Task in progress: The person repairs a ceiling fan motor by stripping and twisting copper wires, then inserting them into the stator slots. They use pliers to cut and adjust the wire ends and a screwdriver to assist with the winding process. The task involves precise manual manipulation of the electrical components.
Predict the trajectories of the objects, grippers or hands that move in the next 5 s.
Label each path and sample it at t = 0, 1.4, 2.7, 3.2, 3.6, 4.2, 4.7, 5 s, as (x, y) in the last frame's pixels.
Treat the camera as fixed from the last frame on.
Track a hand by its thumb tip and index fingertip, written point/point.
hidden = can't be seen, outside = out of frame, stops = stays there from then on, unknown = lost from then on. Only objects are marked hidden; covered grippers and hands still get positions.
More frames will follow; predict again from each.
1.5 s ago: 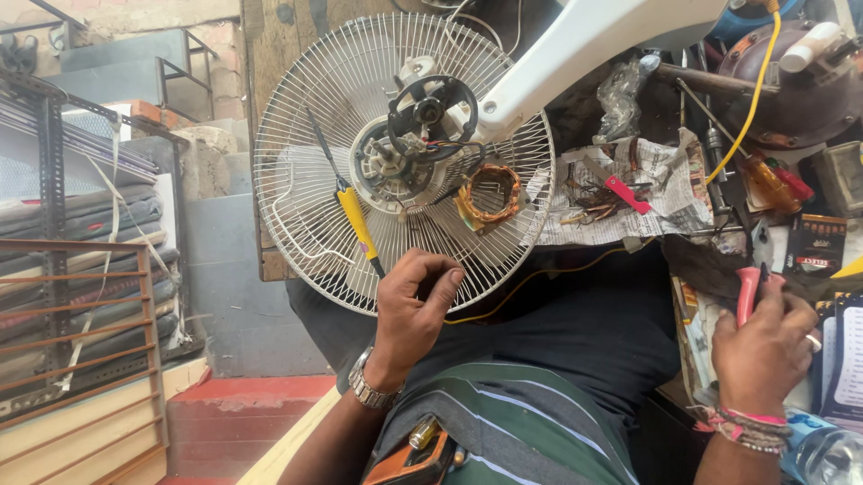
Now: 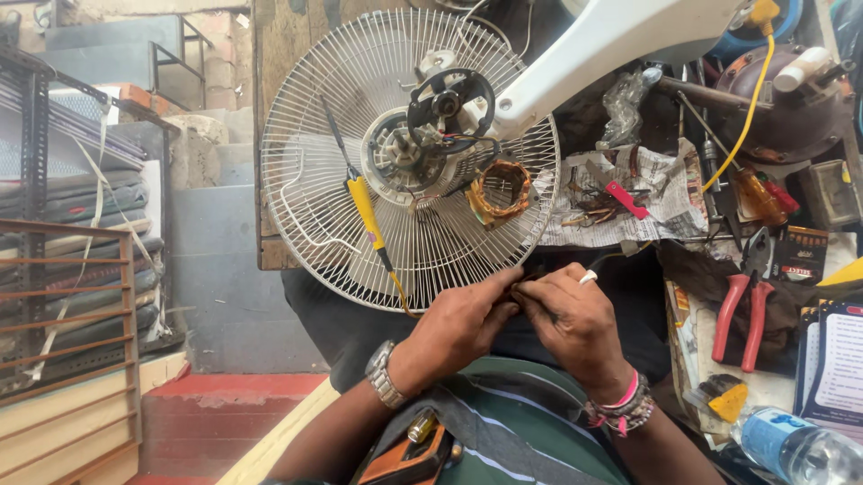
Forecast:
small blade with red handle: (618, 191) (615, 183) (522, 284) (532, 291) (551, 307) (535, 306) (528, 308) (571, 288)
thin copper wire piece: (519, 282) hidden (506, 278) (499, 274) (511, 281) (507, 279) (503, 273) (512, 270)
left hand: (516, 309)/(522, 267) (489, 268)/(494, 278) (499, 280)/(506, 273) (486, 273)/(491, 277) (494, 284)/(499, 282) (497, 281)/(501, 279) (493, 274)/(496, 275) (490, 276)/(496, 278)
right hand: (520, 299)/(520, 285) (607, 186)/(618, 167) (523, 291)/(515, 274) (534, 292)/(526, 265) (549, 274)/(538, 263) (530, 283)/(519, 272) (524, 288)/(510, 265) (577, 256)/(564, 244)

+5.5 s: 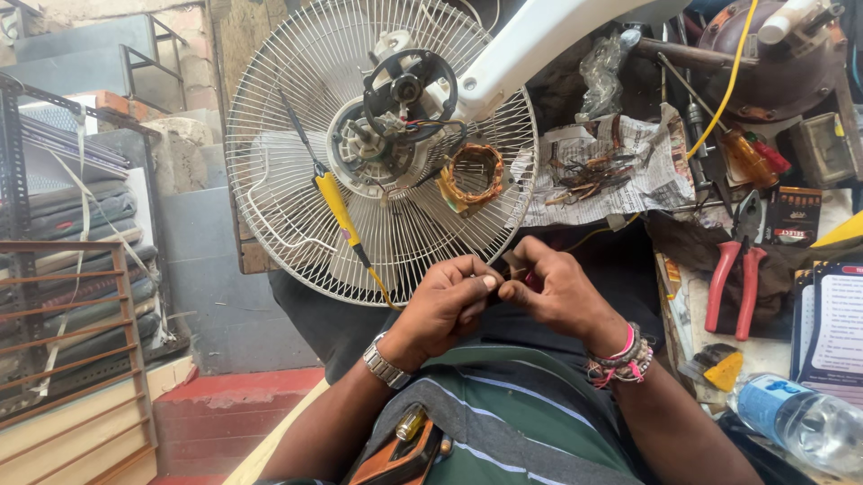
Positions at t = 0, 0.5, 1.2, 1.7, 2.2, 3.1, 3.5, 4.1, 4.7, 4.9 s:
small blade with red handle: (512, 267) hidden hidden (550, 241) (500, 294) (515, 282) (521, 276) (520, 271) (531, 265) (529, 263)
thin copper wire piece: (503, 279) (514, 283) (510, 269) (475, 254) (503, 279) (479, 266) (508, 275) (512, 265) (517, 258) (521, 258)
left hand: (490, 279)/(494, 283) (496, 284)/(502, 289) (496, 286)/(499, 271) (460, 255)/(468, 256) (486, 273)/(495, 273) (466, 264)/(469, 266) (493, 284)/(500, 281) (501, 278)/(503, 262) (502, 259)/(506, 262) (509, 263)/(513, 266)
right hand: (501, 293)/(516, 272) (543, 251)/(552, 274) (547, 243)/(545, 280) (546, 253)/(553, 265) (475, 303)/(509, 296) (503, 304)/(523, 284) (526, 289)/(510, 255) (527, 281)/(517, 264) (545, 276)/(532, 249) (539, 273)/(525, 255)

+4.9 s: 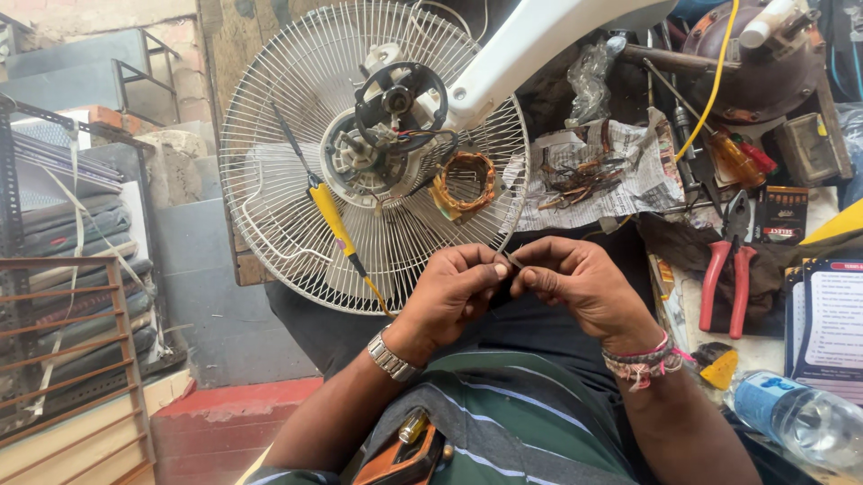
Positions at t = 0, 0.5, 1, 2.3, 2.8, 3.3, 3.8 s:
small blade with red handle: (519, 267) (530, 249) hidden hidden hidden hidden hidden
thin copper wire piece: (511, 263) (517, 259) (517, 273) (498, 289) (507, 272) (507, 257) (506, 261)
left hand: (499, 268)/(503, 270) (498, 274)/(502, 275) (502, 281)/(504, 285) (493, 294)/(495, 300) (487, 272)/(485, 275) (502, 279)/(503, 262) (503, 286)/(504, 261)
right hand: (529, 277)/(515, 260) (535, 250)/(526, 261) (531, 261)/(542, 281) (499, 327)/(516, 283) (532, 319)/(569, 274) (525, 250)/(515, 278) (525, 250)/(515, 284)

